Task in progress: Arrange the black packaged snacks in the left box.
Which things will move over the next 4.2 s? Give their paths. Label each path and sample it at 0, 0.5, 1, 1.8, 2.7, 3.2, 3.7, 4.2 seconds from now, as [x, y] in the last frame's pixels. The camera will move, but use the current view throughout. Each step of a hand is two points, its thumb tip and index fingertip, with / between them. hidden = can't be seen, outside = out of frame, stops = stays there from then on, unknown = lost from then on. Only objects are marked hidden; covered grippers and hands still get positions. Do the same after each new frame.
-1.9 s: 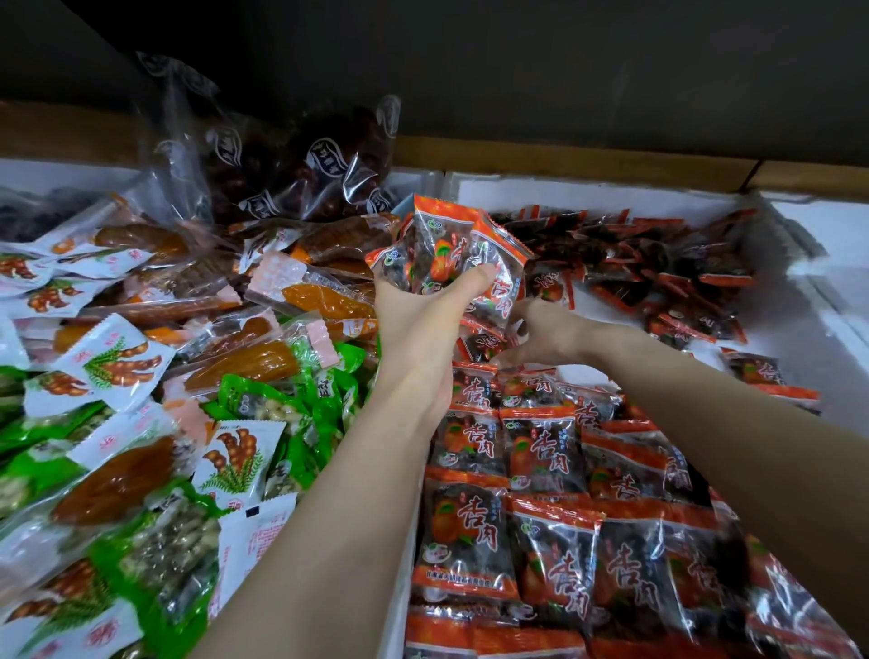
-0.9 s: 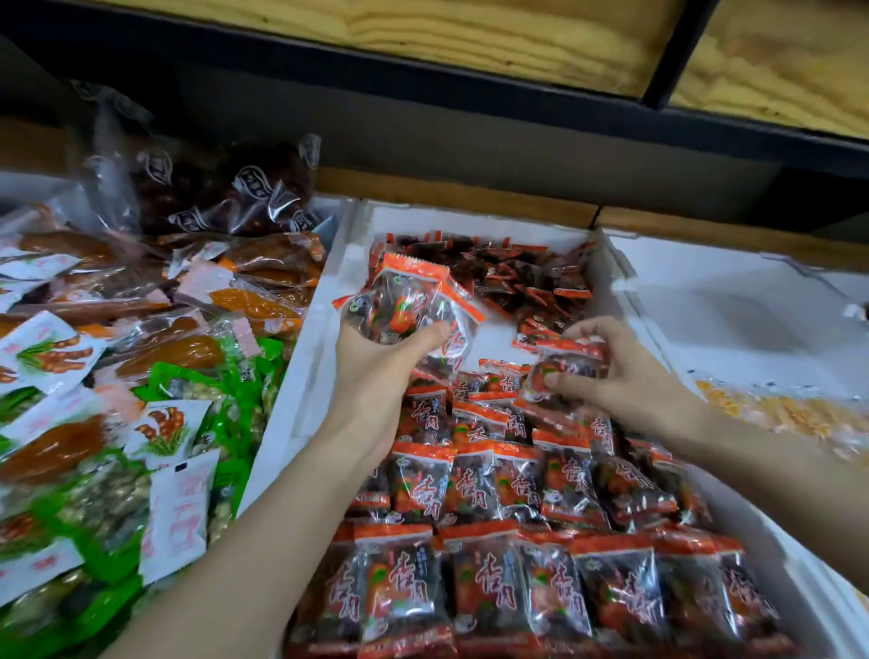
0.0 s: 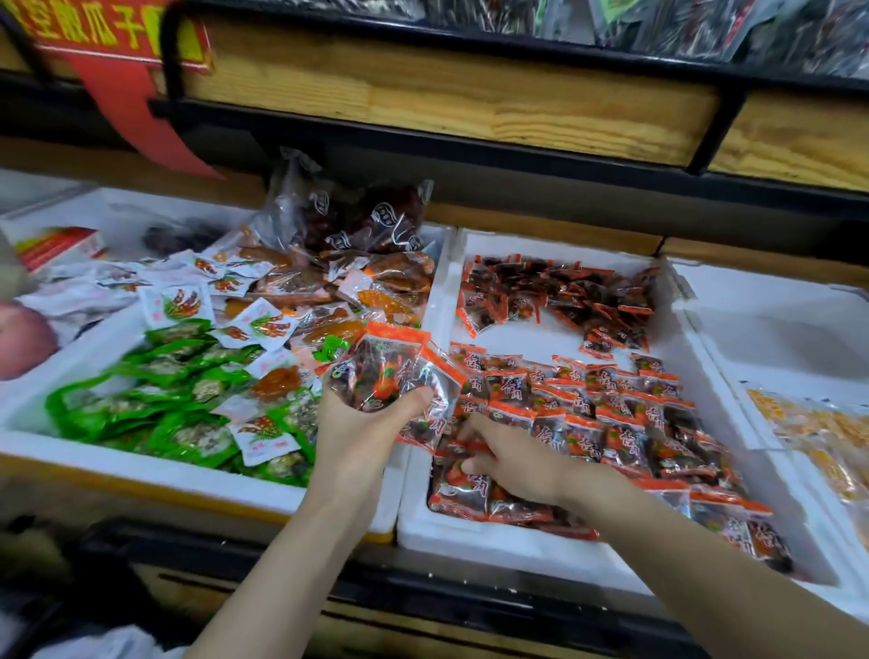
bunch of black snack packets with orange edges: [394, 378] [399, 417] [404, 440] [422, 485] [447, 466] [507, 497] [536, 454] [547, 471]
black snack packet with orange edges: [463, 482] [457, 492] hidden hidden hidden [446, 476] stops
black snack packet with orange edges: hidden hidden hidden [489, 528] [562, 498] hidden hidden hidden
black snack packet with orange edges: hidden hidden hidden hidden hidden [548, 491] [650, 463] [616, 502]
left hand: [445, 386]/[385, 349] [437, 429]/[392, 389] [436, 452]/[397, 414] [465, 490]/[421, 440] [486, 475]/[445, 421] [555, 492]/[543, 456] [550, 427]/[526, 398] [555, 443]/[544, 422]
right hand: [458, 458]/[453, 438] [452, 446]/[445, 450] [460, 480]/[447, 461] [501, 512]/[501, 490] [563, 475]/[568, 428] [550, 471]/[541, 457] [660, 429]/[667, 439] [621, 470]/[608, 469]

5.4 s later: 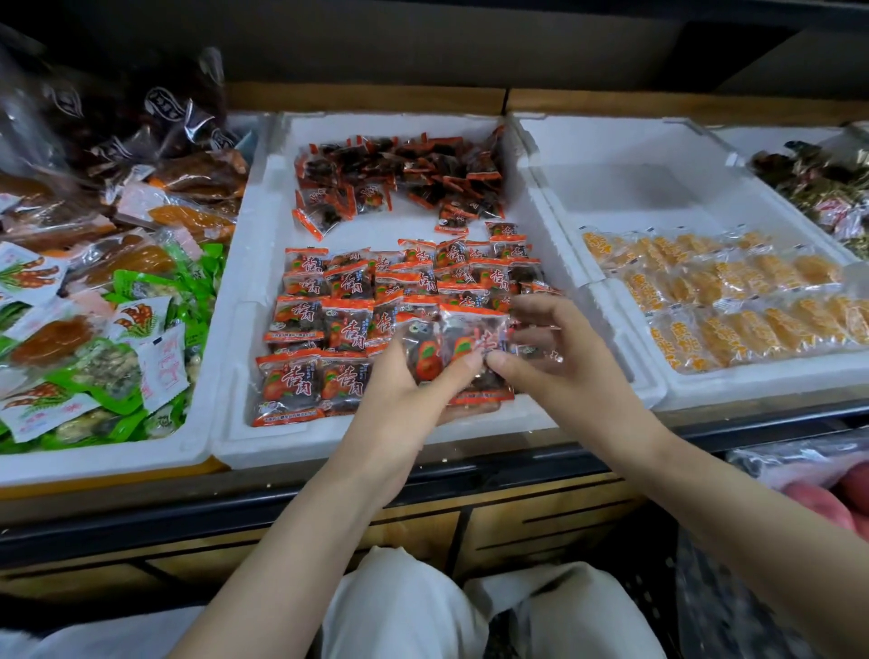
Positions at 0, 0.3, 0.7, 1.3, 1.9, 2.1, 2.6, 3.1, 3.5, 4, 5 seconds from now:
bunch of black snack packets with orange edges: [421, 348] [444, 354] [421, 347] [451, 357] hidden hidden hidden hidden hidden hidden hidden
black snack packet with orange edges: [475, 353] [503, 363] [512, 356] [511, 361] [547, 357] [557, 354] [505, 363] stops
left hand: [479, 355]/[466, 318] [491, 355]/[468, 319] [446, 326]/[425, 300] [456, 352]/[457, 319] [530, 379]/[536, 335] [520, 385]/[526, 347] [484, 268]/[495, 236] [422, 191]/[422, 147] [414, 178]/[419, 157] [365, 139]/[352, 141] [386, 160]/[377, 153]
right hand: [485, 357]/[491, 321] [503, 364]/[506, 368] [514, 339]/[533, 343] [516, 311]/[506, 297] [563, 330]/[547, 331] [556, 323]/[536, 317] [530, 242]/[521, 212] [456, 182]/[475, 138] [460, 188]/[464, 167] [459, 144]/[458, 122] [389, 162]/[384, 147]

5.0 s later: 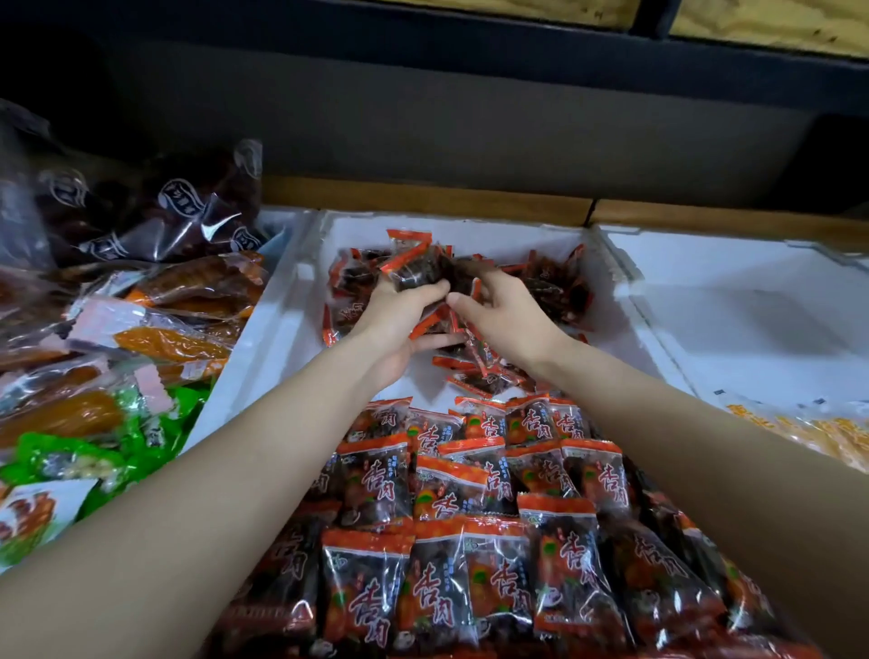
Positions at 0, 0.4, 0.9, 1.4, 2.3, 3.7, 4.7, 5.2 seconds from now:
bunch of black snack packets with orange edges: [414, 276] [399, 290] [539, 430] outside outside [602, 491] [604, 460] [624, 473]
black snack packet with orange edges: [464, 279] [498, 302] [643, 414] outside outside outside stops
black snack packet with orange edges: hidden hidden hidden hidden hidden [770, 486] [739, 485] [733, 559]
left hand: [447, 285]/[435, 272] [432, 267]/[416, 270] [580, 385]/[575, 398] outside/[757, 450] outside/[581, 488] [698, 444]/[600, 423] [670, 467]/[609, 398] [691, 482]/[633, 411]
right hand: [452, 290]/[446, 268] [484, 296]/[476, 285] [605, 467]/[614, 350] outside outside [814, 481]/[845, 507] [750, 440]/[726, 426] [698, 494]/[683, 513]

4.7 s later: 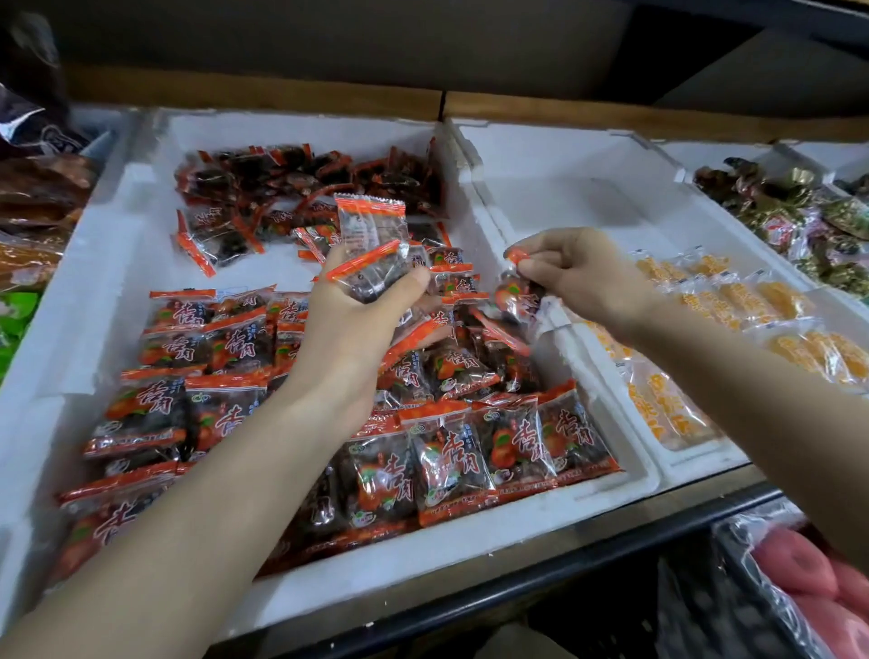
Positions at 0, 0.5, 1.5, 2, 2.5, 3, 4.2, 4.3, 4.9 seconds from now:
bunch of black snack packets with orange edges: [380, 272] [396, 280] [413, 318] [410, 297] [388, 326] [416, 314] [414, 374] [414, 377] hidden
black snack packet with orange edges: [513, 302] [514, 354] hidden hidden hidden hidden hidden hidden hidden
black snack packet with orange edges: hidden hidden [446, 273] [470, 319] [469, 356] [478, 367] [478, 367] [478, 367] hidden
left hand: [431, 274]/[401, 239] [444, 281]/[421, 247] [431, 263]/[446, 278] [462, 340]/[455, 295] [410, 308]/[405, 311] [432, 333]/[451, 303] [412, 367]/[404, 315] [397, 321]/[394, 283] [365, 273]/[333, 215]
right hand: [518, 268]/[505, 261] [495, 317]/[483, 331] [470, 300]/[464, 299] [466, 303]/[450, 270] [463, 313]/[456, 325] [455, 264]/[446, 289] [410, 330]/[403, 331] [412, 292]/[406, 282] [376, 271]/[386, 226]

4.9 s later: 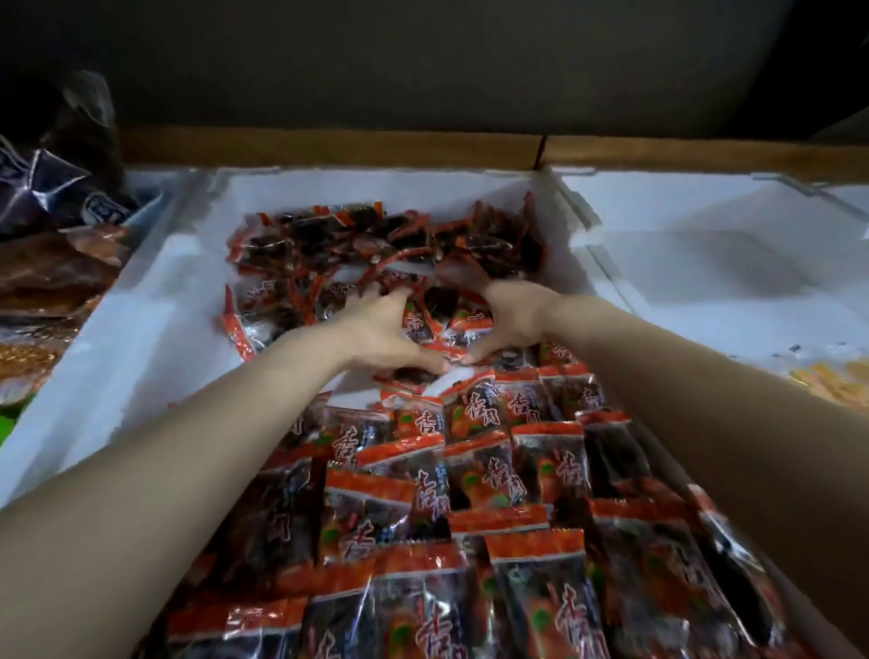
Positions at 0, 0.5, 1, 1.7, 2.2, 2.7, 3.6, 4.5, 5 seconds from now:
bunch of black snack packets with orange edges: hidden [382, 310] [350, 284] [306, 273] [248, 276] [256, 282] [232, 261] outside outside
black snack packet with orange edges: hidden hidden hidden hidden hidden hidden hidden [42, 581] outside
left hand: [445, 368]/[405, 287] [402, 308]/[341, 273] [343, 244]/[353, 272] [319, 275]/[304, 255] [272, 263]/[256, 247] [293, 257]/[274, 247] [275, 272]/[234, 242] outside outside
right hand: [457, 362]/[468, 298] [456, 253]/[486, 213] [400, 265]/[404, 257] [379, 247]/[384, 226] [412, 333]/[427, 302] [303, 237]/[305, 259] [363, 280]/[400, 253] [71, 504]/[87, 502] [107, 581]/[114, 590]

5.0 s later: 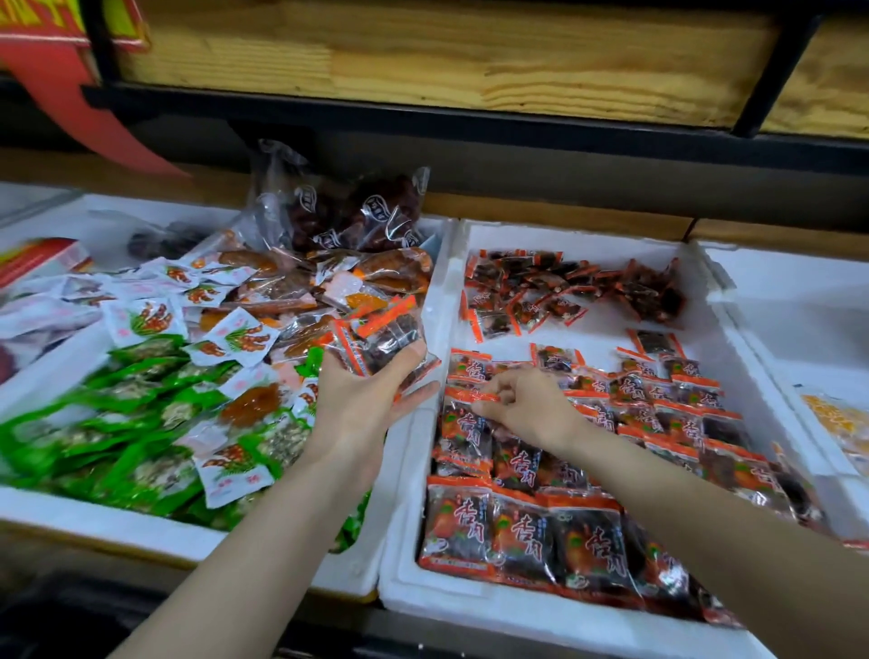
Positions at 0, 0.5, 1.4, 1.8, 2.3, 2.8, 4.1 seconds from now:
bunch of black snack packets with orange edges: [384, 342] [424, 386] [441, 389] [425, 384] [429, 380] [419, 382] [486, 394]
black snack packet with orange edges: [466, 428] [461, 446] stops
black snack packet with orange edges: hidden hidden [486, 407] [530, 417] [509, 413] [547, 392] hidden
left hand: [425, 344]/[390, 325] [467, 403]/[442, 367] [449, 374]/[422, 358] [417, 361]/[407, 352] [427, 359]/[392, 347] [412, 361]/[384, 356] [497, 379]/[496, 356]
right hand: [470, 401]/[478, 403] [485, 346]/[461, 362] [477, 413]/[489, 382] [514, 414]/[511, 404] [501, 417]/[501, 401] [525, 402]/[545, 399] [581, 365]/[572, 377]

